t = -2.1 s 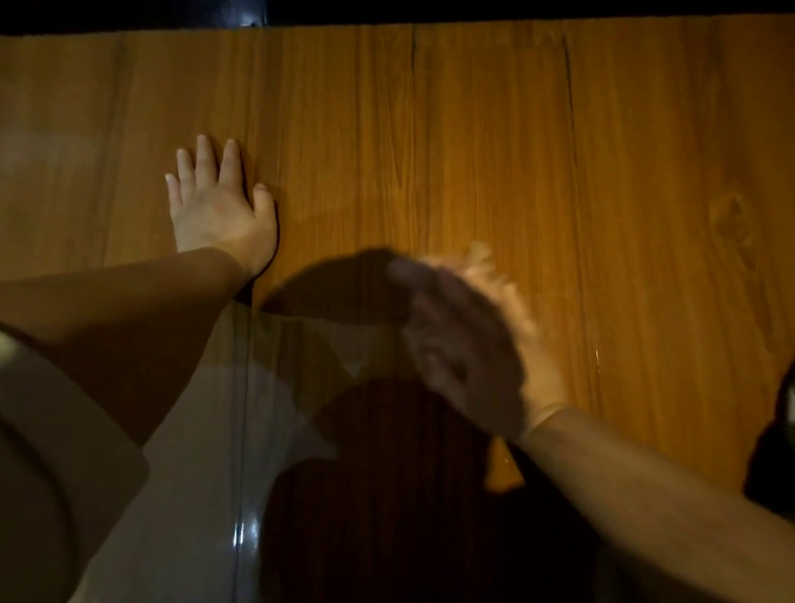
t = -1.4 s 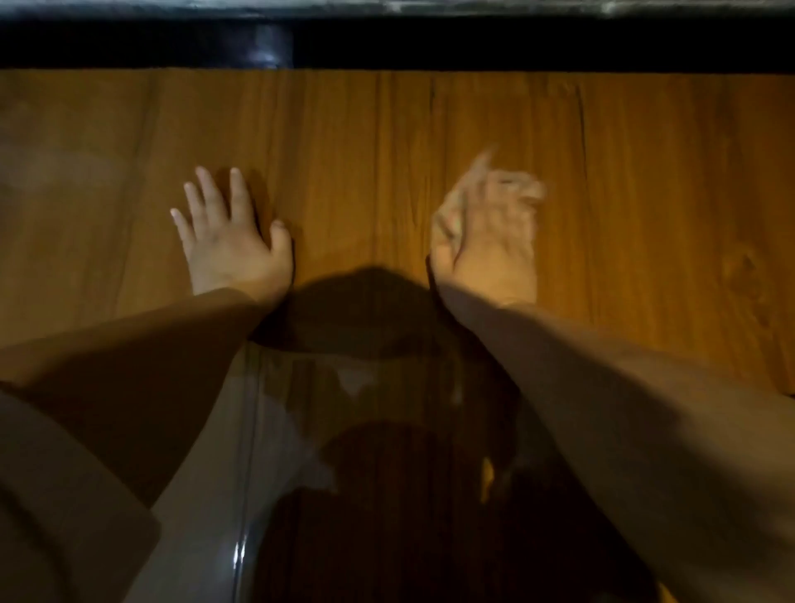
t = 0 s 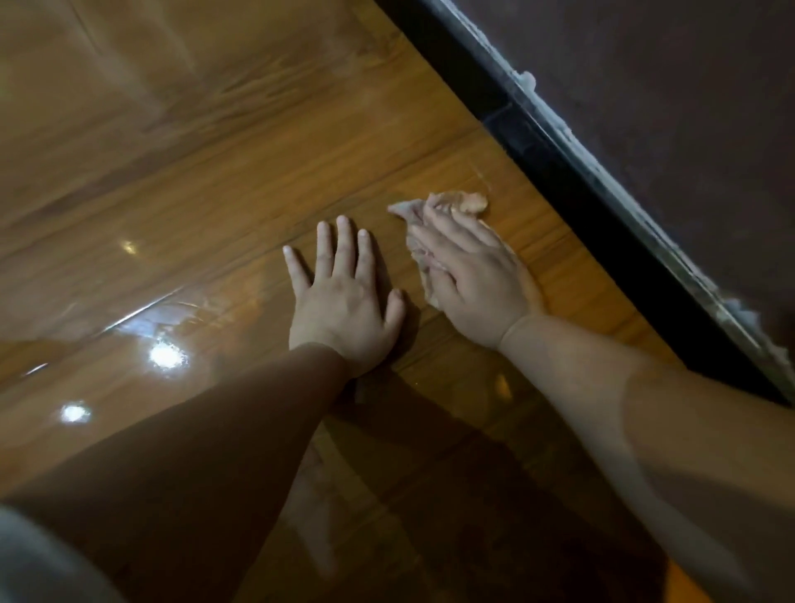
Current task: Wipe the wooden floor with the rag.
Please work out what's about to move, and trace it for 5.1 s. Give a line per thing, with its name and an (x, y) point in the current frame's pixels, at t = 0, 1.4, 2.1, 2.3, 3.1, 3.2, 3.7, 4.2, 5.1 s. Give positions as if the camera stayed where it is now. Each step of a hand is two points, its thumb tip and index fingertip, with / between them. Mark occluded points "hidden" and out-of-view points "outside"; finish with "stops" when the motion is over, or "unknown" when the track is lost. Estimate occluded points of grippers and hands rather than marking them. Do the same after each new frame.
small pale crumpled rag: (442, 231) (457, 171) (341, 226) (260, 321) (590, 307) (543, 324) (453, 282) (285, 223) (304, 127)
left hand: (399, 283)/(360, 226) (253, 370)/(173, 279) (236, 381)/(147, 312) (223, 383)/(133, 311) (267, 373)/(249, 321) (281, 373)/(270, 319) (298, 276)/(309, 220) (260, 135)/(251, 96) (260, 116)/(269, 88)
right hand: (435, 263)/(409, 222) (430, 203)/(448, 145) (314, 260)/(312, 194) (286, 354)/(239, 302) (570, 343)/(595, 277) (506, 368)/(517, 302) (433, 320)/(435, 261) (285, 268)/(267, 206) (308, 172)/(300, 132)

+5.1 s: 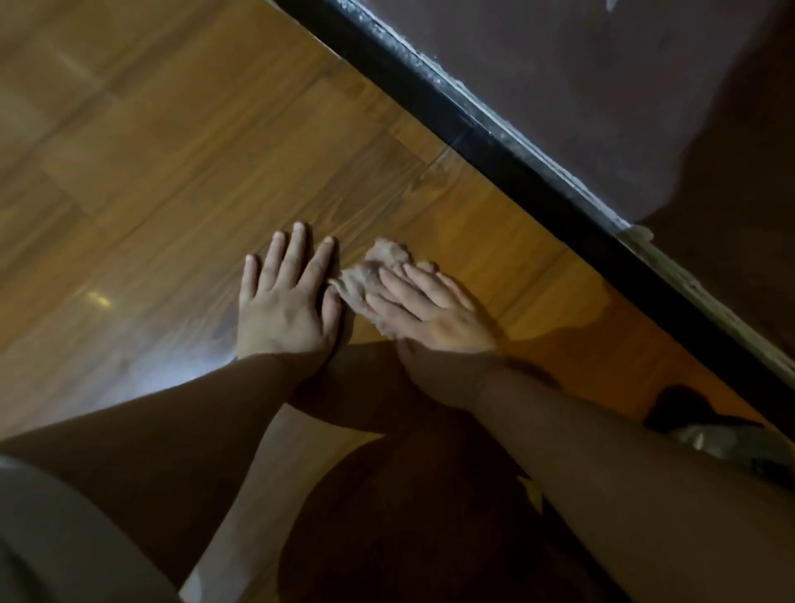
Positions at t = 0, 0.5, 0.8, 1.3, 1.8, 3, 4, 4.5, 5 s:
small pale crumpled rag: (379, 280) (342, 245) (416, 180) (381, 226) (414, 193) (251, 229) (233, 163) (171, 344) (170, 381)
left hand: (333, 282)/(325, 237) (324, 271)/(313, 231) (323, 272)/(319, 227) (236, 267)/(219, 224) (200, 283)/(168, 247) (187, 282)/(167, 247) (188, 284)/(166, 248) (106, 370)/(71, 342) (101, 373)/(61, 340)
right hand: (397, 330)/(374, 283) (370, 287)/(334, 250) (404, 230)/(398, 173) (385, 287)/(372, 227) (412, 236)/(409, 178) (295, 228)/(238, 214) (271, 168)/(219, 154) (210, 339)/(152, 353) (206, 388)/(146, 406)

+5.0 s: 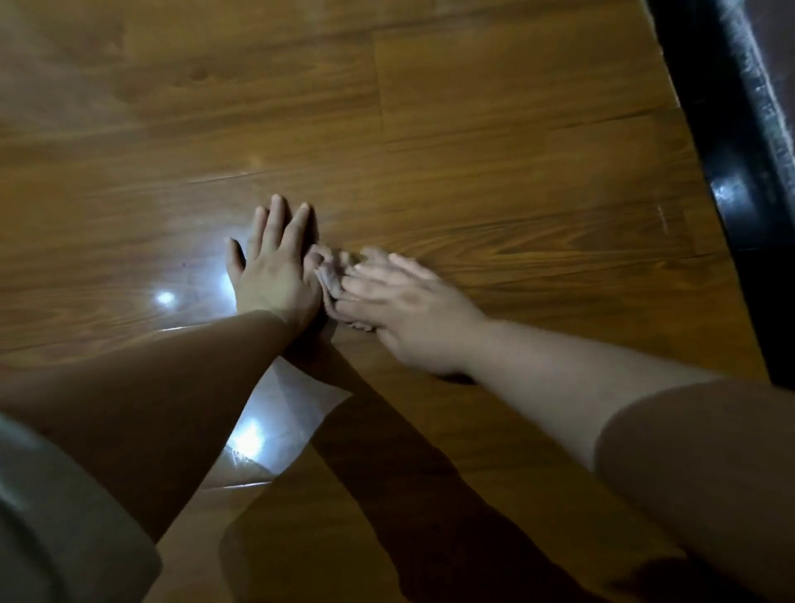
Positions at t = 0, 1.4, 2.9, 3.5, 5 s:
small pale crumpled rag: (348, 286) (411, 302) (445, 170) (548, 173) (598, 8)
left hand: (309, 244)/(301, 200) (447, 358)/(475, 318) (505, 176)/(492, 128) (548, 127)/(552, 82) (407, 112)/(381, 73)
right hand: (377, 315)/(328, 294) (552, 208)/(567, 168) (587, 202)/(606, 164) (586, 208)/(600, 168) (578, 27)/outside

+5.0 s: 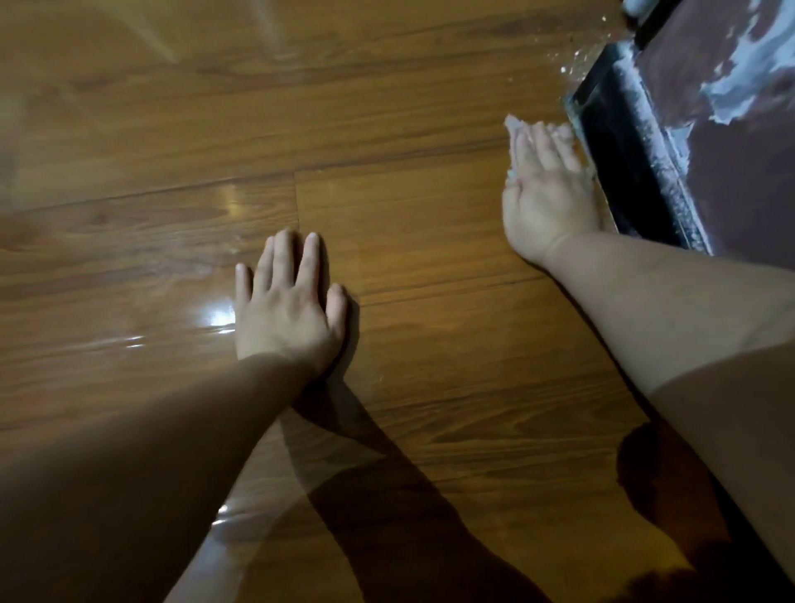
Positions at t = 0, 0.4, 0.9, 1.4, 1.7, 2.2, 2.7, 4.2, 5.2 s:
small pale crumpled rag: (539, 152) (488, 139) (465, 192) (458, 167) (290, 224) (282, 267) (287, 254) (139, 344) (8, 475)
left hand: (331, 274)/(304, 226) (325, 237)/(302, 191) (325, 236)/(303, 192) (213, 296)/(170, 255) (213, 295)/(170, 254) (206, 298)/(170, 257) (102, 347)/(75, 309) (37, 377)/(6, 335) outside
right hand: (517, 177)/(532, 126) (470, 157)/(460, 104) (430, 217)/(434, 164) (433, 187)/(424, 142) (280, 257)/(235, 224) (275, 306)/(245, 251) (273, 289)/(258, 232) (118, 386)/(78, 359) outside

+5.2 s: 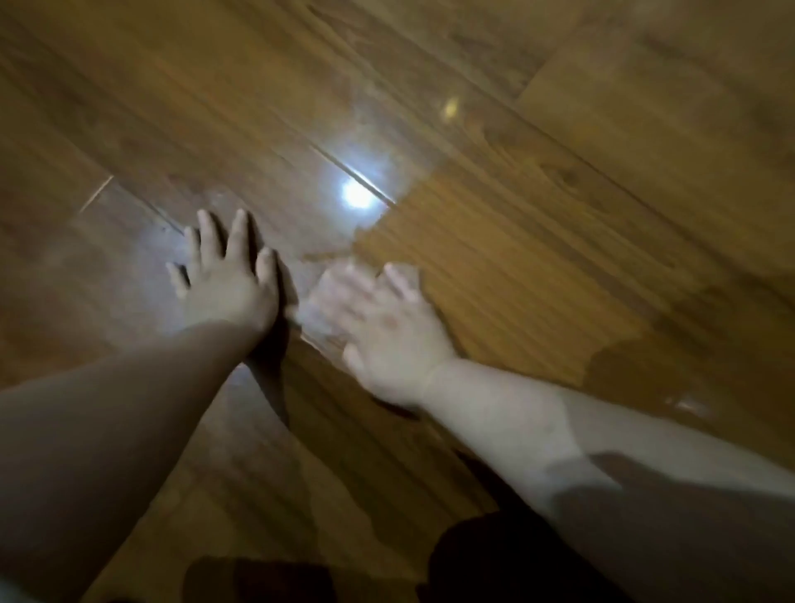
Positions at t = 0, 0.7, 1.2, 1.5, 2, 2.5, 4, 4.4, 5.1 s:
small pale crumpled rag: (353, 298) (281, 387) (358, 233) (217, 395) (266, 296) (58, 331) (226, 271) (357, 239) (205, 144)
left hand: (266, 249)/(240, 211) (254, 262)/(246, 217) (205, 255)/(230, 219) (160, 268)/(180, 233) (201, 256)/(181, 215) (88, 310)/(75, 318) (227, 309)/(245, 257) (355, 279)/(374, 239) (223, 174)/(226, 124)
right hand: (350, 341)/(320, 296) (271, 440)/(242, 403) (340, 262)/(337, 212) (219, 429)/(174, 398) (279, 269)/(239, 223) (369, 264)/(362, 218) (444, 211)/(491, 169) stops

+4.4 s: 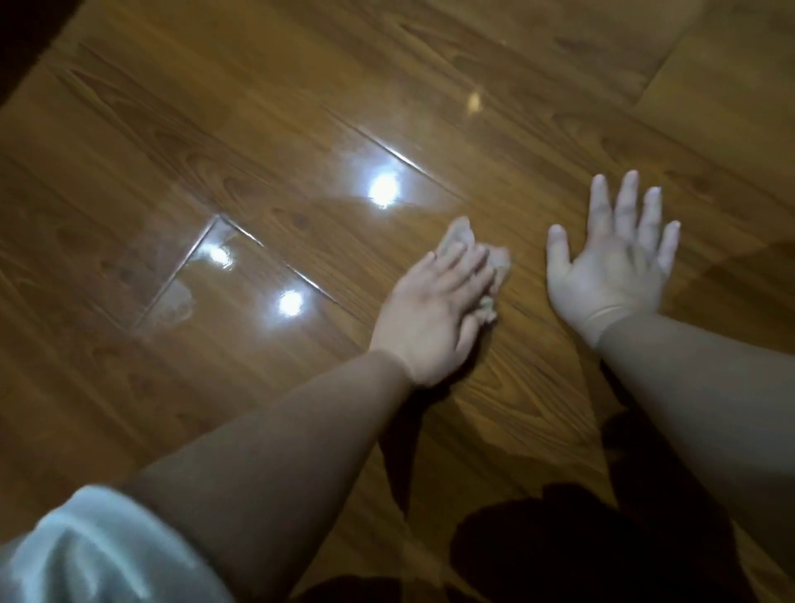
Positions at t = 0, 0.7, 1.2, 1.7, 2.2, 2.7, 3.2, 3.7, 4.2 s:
small pale crumpled rag: (470, 267) (306, 181) (381, 147) (414, 128) (499, 133) (488, 170) (480, 187) (386, 205) (305, 170)
left hand: (474, 311)/(484, 266) (324, 210)/(323, 158) (390, 179)/(394, 137) (418, 152)/(426, 116) (482, 160)/(510, 131) (483, 206)/(506, 174) (485, 226)/(508, 179) (252, 230)/(214, 200) (255, 229)/(212, 200)
right hand: (556, 230)/(604, 179) (558, 228)/(601, 181) (569, 225)/(603, 181) (573, 221)/(632, 181) (574, 221)/(634, 180) (571, 222)/(630, 180) (574, 223)/(624, 181) (359, 243)/(350, 196) (305, 204)/(278, 154)

